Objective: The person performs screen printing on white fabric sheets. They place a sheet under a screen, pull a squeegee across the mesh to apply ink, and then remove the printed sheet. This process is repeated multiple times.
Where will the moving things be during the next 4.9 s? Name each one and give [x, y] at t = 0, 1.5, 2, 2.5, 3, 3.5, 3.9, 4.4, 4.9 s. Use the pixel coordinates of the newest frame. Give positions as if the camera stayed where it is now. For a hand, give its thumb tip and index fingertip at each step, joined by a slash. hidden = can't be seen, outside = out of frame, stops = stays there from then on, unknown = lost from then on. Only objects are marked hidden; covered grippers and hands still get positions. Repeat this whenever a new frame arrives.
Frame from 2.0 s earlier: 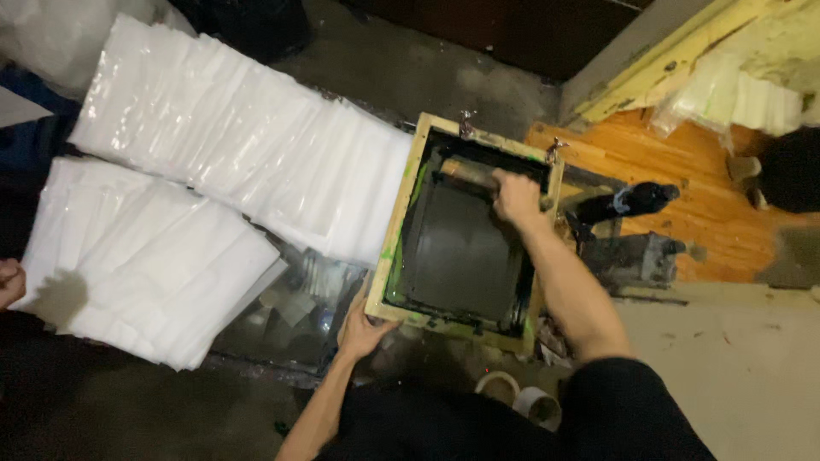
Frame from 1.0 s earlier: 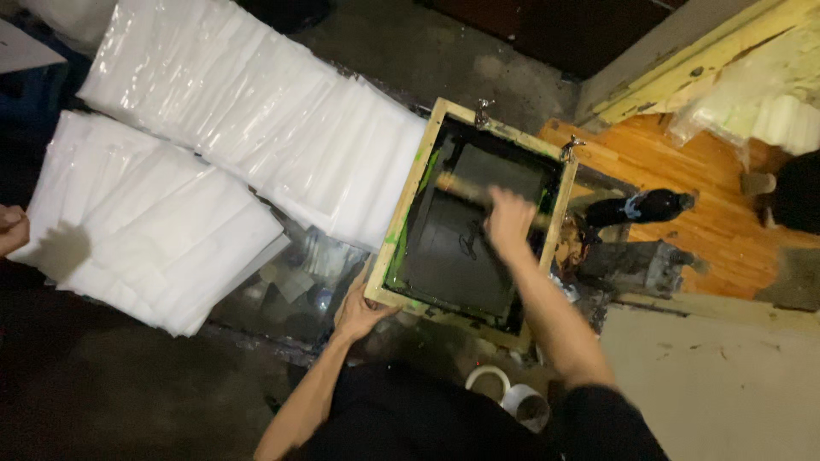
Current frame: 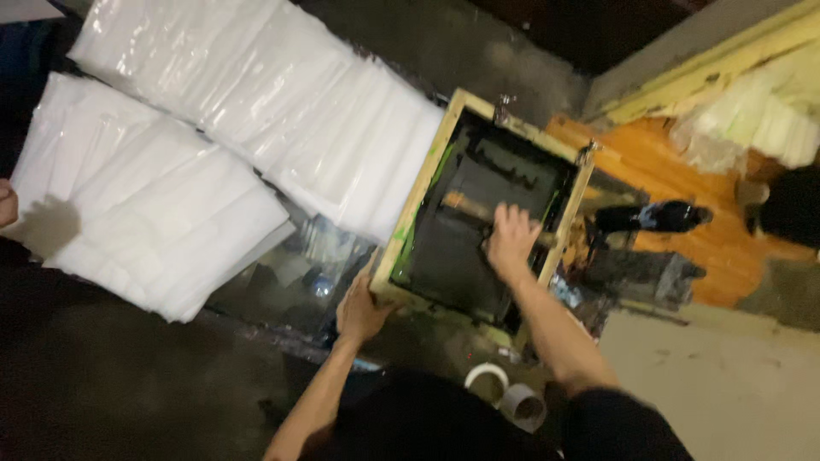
wooden screen printing frame: [484, 218] [634, 193] [632, 188] [627, 180] [627, 182] [616, 192] [489, 220] [479, 225] [490, 217]
wooden squeegee: [497, 220] [718, 152] [723, 140] [712, 137] [709, 138] [696, 157] [513, 210] [488, 233] [463, 291]
translucent white sheet: hidden [328, 217] [293, 218] [293, 218] [293, 218] hidden hidden hidden hidden
translucent white sheet: hidden hidden [404, 173] [478, 240] [483, 236] [488, 242] hidden hidden hidden
left hand: [395, 304]/[375, 286] [262, 219]/[256, 225] [409, 204]/[417, 185] [478, 278]/[476, 241] [482, 275]/[481, 238] [481, 268]/[474, 234] [417, 305]/[390, 262] [400, 303]/[389, 283] [399, 298]/[374, 292]
right hand: [499, 231]/[500, 209] [708, 186]/[769, 138] [699, 181]/[758, 145] [695, 175]/[754, 132] [688, 174]/[750, 138] [675, 198]/[734, 156] [510, 222]/[513, 205] [488, 241]/[492, 220] [460, 304]/[464, 281]

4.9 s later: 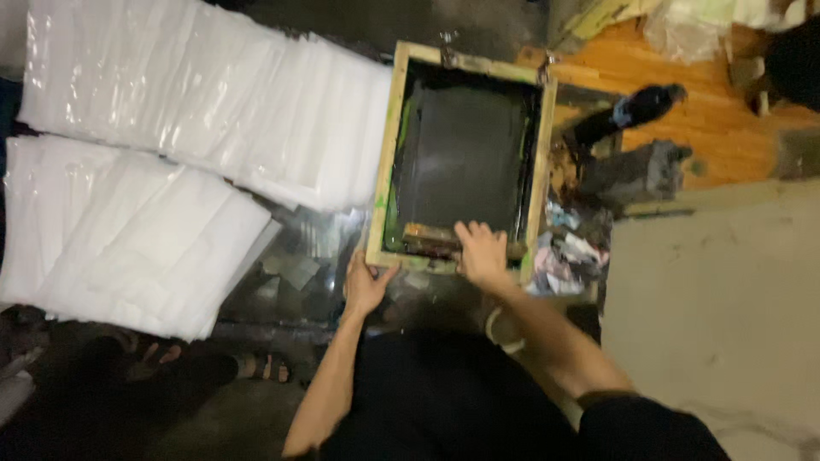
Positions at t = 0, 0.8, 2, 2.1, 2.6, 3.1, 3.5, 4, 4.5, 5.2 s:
wooden screen printing frame: [463, 163] [475, 153] [554, 87] [553, 88] [559, 74] [549, 76] [554, 73] [551, 73] [549, 88] [557, 95]
wooden squeegee: [459, 243] [492, 206] [610, 20] [604, 20] outside [600, 12] [603, 12] [602, 12] [592, 25] [593, 18]
translucent white sheet: hidden hidden hidden hidden [416, 169] [442, 192] [452, 188] [453, 189] [446, 185] [333, 234]
left hand: [397, 266]/[373, 267] [408, 244]/[389, 224] [224, 229]/[189, 218] [324, 206]/[314, 174] [421, 196]/[414, 183] [440, 187]/[438, 160] [447, 180]/[444, 149] [426, 173]/[429, 156] [408, 144]/[394, 131] [298, 164]/[292, 187]
right hand: [459, 256]/[458, 233] [505, 227]/[505, 202] [610, 67]/[645, 15] [609, 65]/[639, 11] [613, 54]/outside [603, 60]/outside [600, 63]/[633, 2] [595, 64]/[629, 3] [593, 63]/[622, 9] [586, 53]/[622, 2]

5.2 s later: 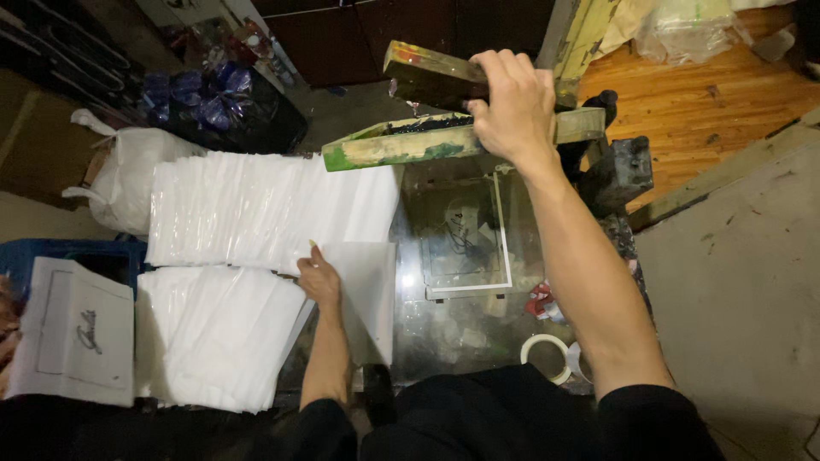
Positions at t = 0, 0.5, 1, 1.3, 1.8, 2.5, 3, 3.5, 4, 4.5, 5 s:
wooden screen printing frame: [461, 138] [465, 139] [460, 135] [453, 134] [447, 134] [444, 134] [456, 210] [449, 213] [444, 213] [442, 206] [442, 192]
wooden squeegee: [461, 81] [465, 83] [463, 80] [458, 80] [456, 79] [455, 79] [467, 250] [458, 167] [464, 251] [449, 184] [467, 235]
translucent white sheet: [355, 297] [381, 291] [439, 242] [430, 236] [444, 226] [445, 223] hidden hidden hidden hidden hidden
left hand: [316, 245]/[316, 264] [354, 241]/[354, 263] [386, 221]/[371, 211] [436, 258]/[414, 225] [447, 251]/[442, 207] [451, 244]/[442, 201] [411, 307]/[394, 290] [416, 308]/[401, 303] [413, 311]/[393, 315] [406, 305]/[382, 290] [404, 282]/[391, 269]
right hand: [470, 103]/[476, 64] [472, 106]/[478, 68] [471, 105]/[475, 66] [469, 104]/[470, 63] [465, 104]/[467, 64] [464, 105]/[466, 64] [470, 246]/[468, 232] [466, 178]/[453, 167] [471, 264]/[465, 238] [453, 192]/[448, 177] [483, 244]/[474, 221]

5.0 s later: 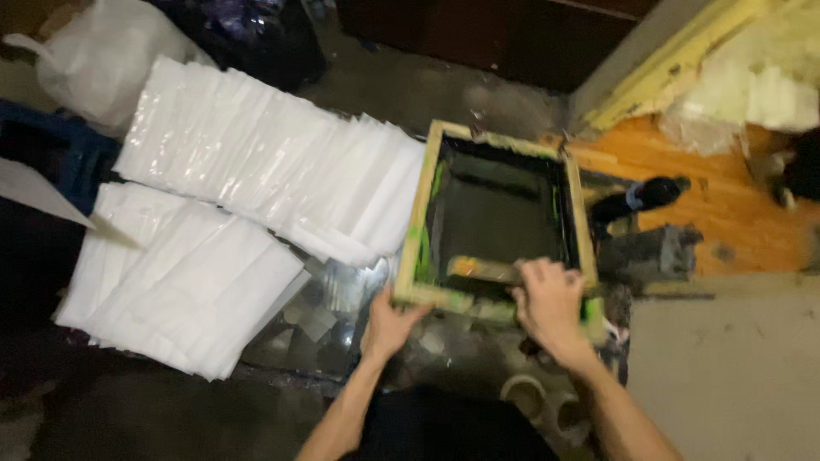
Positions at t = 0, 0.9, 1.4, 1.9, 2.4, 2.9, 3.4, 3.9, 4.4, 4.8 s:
wooden screen printing frame: [497, 222] [578, 148] [584, 167] [584, 160] [573, 161] [568, 158] [560, 155] [565, 150] stops
wooden squeegee: [509, 274] [631, 75] [621, 105] [624, 96] [615, 93] [612, 94] [607, 97] [614, 88] stops
translucent white sheet: hidden [275, 248] [224, 245] [224, 245] [224, 245] [224, 245] hidden hidden hidden hidden
translucent white sheet: hidden hidden [388, 208] [388, 216] [468, 251] [474, 247] [477, 249] [485, 240] [476, 247] [485, 246]
left hand: [428, 300]/[414, 280] [224, 281]/[219, 287] [383, 213]/[399, 189] [374, 219]/[363, 227] [474, 282]/[469, 249] [487, 275]/[473, 243] [516, 231]/[520, 203] [525, 216]/[521, 200] [470, 261]/[454, 228] [479, 259]/[469, 220]
right hand: [522, 288]/[521, 262] [631, 115]/[664, 67] [620, 136]/[650, 88] [617, 121]/[644, 85] [612, 123]/[640, 81] [609, 123]/[636, 81] [601, 121]/[632, 82] [609, 119]/[638, 76] stops

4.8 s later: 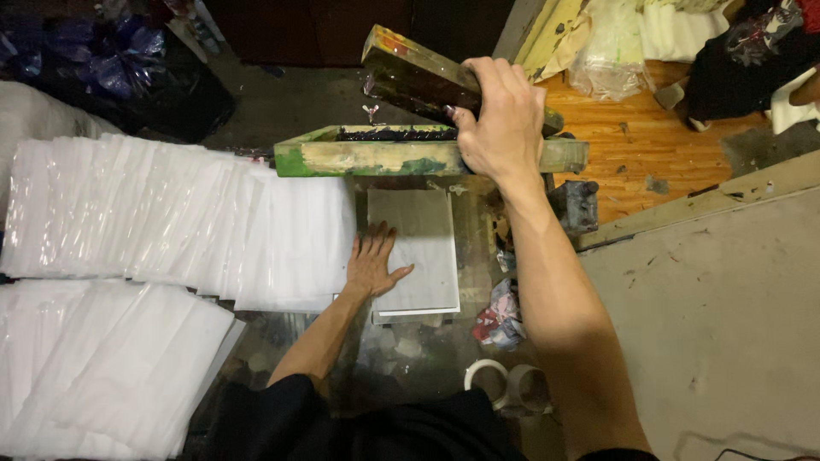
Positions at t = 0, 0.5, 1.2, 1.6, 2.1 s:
wooden screen printing frame: [429, 151] [430, 152] [425, 192] [406, 242] [401, 239]
wooden squeegee: [451, 82] [450, 84] [443, 172] [415, 176] [417, 295]
translucent white sheet: [413, 251] [410, 250] [414, 282] hidden hidden
left hand: [410, 266]/[393, 229] [408, 267]/[391, 229] [386, 277]/[365, 256] [366, 338]/[354, 326] [366, 342]/[350, 333]
right hand: [457, 113]/[466, 69] [457, 116]/[465, 72] [465, 196]/[461, 171] [427, 189]/[409, 170] [432, 297]/[420, 281]

